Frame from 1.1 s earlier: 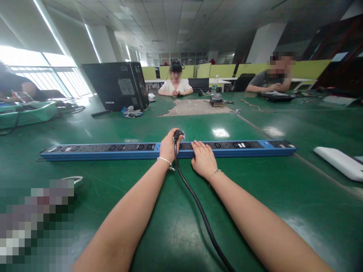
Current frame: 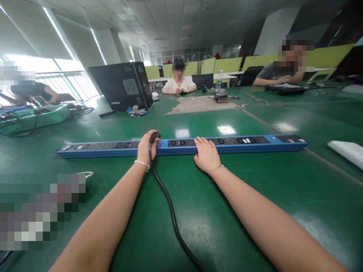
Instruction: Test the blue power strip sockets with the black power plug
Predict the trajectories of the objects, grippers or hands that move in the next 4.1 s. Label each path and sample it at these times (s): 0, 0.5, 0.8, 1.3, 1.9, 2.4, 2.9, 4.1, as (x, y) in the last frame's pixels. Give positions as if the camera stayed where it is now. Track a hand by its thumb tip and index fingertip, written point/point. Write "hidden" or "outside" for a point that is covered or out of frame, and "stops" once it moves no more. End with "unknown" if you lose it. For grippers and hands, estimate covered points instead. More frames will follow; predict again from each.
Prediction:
black power plug with cable: (155, 136) (133, 141) (134, 143) (135, 134) (162, 141) (160, 139) (190, 136) (192, 145)
left hand: (158, 138)/(157, 132) (136, 143)/(136, 138) (137, 146)/(137, 139) (138, 136)/(137, 129) (166, 144)/(166, 140) (163, 141)/(161, 134) (195, 139)/(191, 134) (190, 142)/(192, 141)

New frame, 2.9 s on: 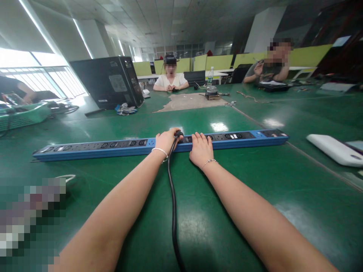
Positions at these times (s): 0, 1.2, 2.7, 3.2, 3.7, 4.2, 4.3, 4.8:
black power plug with cable: (178, 134) (180, 142) (223, 133) (221, 135) (257, 131) (249, 131) stops
left hand: (182, 136)/(180, 131) (178, 139)/(180, 138) (185, 149)/(181, 136) stops
right hand: (193, 147)/(193, 135) (180, 150)/(177, 134) (224, 132)/(222, 129) (220, 136)/(217, 131) (261, 130)/(260, 127) (250, 131)/(248, 128) stops

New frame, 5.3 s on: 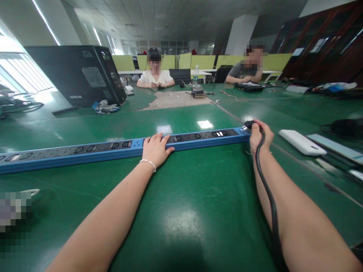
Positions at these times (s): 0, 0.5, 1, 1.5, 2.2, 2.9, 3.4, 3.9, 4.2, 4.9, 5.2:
black power plug with cable: (250, 125) (243, 128) (251, 122) (244, 125) (235, 129) (207, 132) (208, 134) (211, 129) (206, 130) (169, 135) (165, 137)
right hand: (255, 124)/(252, 119) (245, 130)/(242, 126) (254, 124)/(251, 120) unknown

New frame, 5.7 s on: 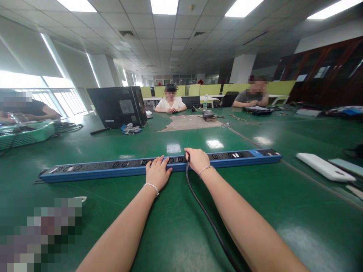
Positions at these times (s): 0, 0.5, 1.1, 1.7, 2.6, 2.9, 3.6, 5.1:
black power plug with cable: (187, 155) (192, 154) (190, 156) (190, 158) (188, 153) (180, 153) (161, 159) (131, 162)
left hand: (170, 168)/(168, 159) (170, 168)/(169, 159) (170, 168)/(169, 159) (184, 166)/(183, 154) (191, 156)/(189, 150) (182, 155)/(180, 149) (163, 161)/(162, 155) (135, 163)/(132, 157)
right hand: (187, 153)/(184, 151) (191, 153)/(188, 150) (189, 154)/(186, 151) (193, 168)/(189, 154) (198, 167)/(192, 155) (198, 167)/(193, 157) stops

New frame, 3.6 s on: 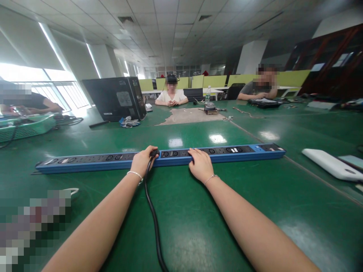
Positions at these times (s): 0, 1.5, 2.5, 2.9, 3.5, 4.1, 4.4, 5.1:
black power plug with cable: (154, 153) (124, 155) (108, 147) (152, 150) (154, 153) (153, 153) (150, 148) (181, 148)
left hand: (157, 155)/(156, 149) (127, 155)/(125, 150) (119, 149)/(114, 145) (157, 151)/(155, 146) (158, 155)/(157, 150) (157, 154)/(155, 150) (153, 149)/(150, 145) (184, 150)/(182, 145)

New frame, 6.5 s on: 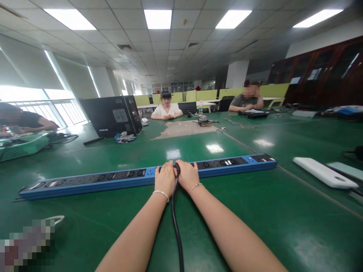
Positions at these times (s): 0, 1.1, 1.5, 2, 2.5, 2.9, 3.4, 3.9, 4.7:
black power plug with cable: (177, 168) (205, 157) (217, 159) (216, 161) (245, 155) (246, 155) (243, 158) (244, 157) (252, 157)
left hand: (175, 172)/(175, 163) (182, 174)/(175, 164) stops
right hand: (177, 168)/(175, 164) (201, 157)/(202, 153) (216, 158)/(214, 156) (214, 162)/(213, 158) (243, 154)/(239, 151) (243, 155)/(241, 153) (240, 158)/(237, 155) (242, 157)/(238, 155) (249, 156)/(246, 154)

